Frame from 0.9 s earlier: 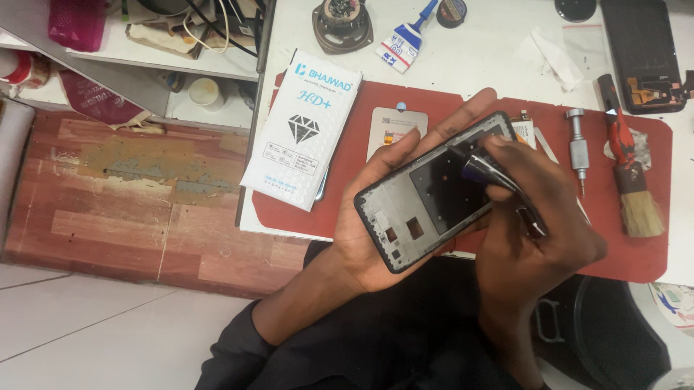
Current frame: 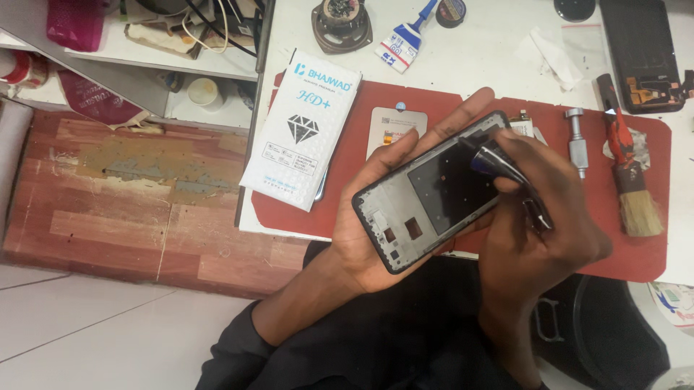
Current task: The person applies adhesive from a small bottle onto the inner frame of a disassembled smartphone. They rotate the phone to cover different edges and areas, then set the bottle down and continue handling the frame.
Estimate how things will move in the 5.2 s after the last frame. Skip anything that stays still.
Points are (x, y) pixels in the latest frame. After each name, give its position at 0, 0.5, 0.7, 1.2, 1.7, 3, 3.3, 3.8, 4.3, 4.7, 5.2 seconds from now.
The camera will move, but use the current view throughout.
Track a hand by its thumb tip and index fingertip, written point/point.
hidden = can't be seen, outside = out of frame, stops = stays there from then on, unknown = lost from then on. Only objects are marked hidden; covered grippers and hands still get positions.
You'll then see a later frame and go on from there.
disassembled smartphone frame: (435, 192) (438, 192) (435, 192) (436, 191) (436, 192) (433, 194) (434, 193) (434, 196) (434, 198) (432, 199) (442, 221)
dark glossy adhesive tube: (506, 177) (520, 173) (516, 173) (522, 171) (524, 170) (533, 163) (531, 163) (537, 157) (538, 154) (542, 152) (570, 129)
left hand: (404, 132)/(478, 106) (408, 134)/(478, 112) (406, 132)/(480, 106) (407, 131)/(479, 108) (407, 132)/(478, 111) (406, 132)/(478, 111) (404, 135)/(479, 110) (403, 137)/(477, 105) (399, 136)/(475, 107) (397, 139)/(471, 108) (406, 163)/(443, 109)
right hand: (500, 159)/(509, 140) (509, 151)/(519, 135) (510, 159)/(514, 139) (514, 151)/(519, 135) (513, 153)/(519, 139) (522, 143)/(527, 131) (521, 148)/(530, 128) (529, 143)/(537, 123) (533, 138)/(536, 122) (536, 142)/(540, 127) (605, 135)/(585, 108)

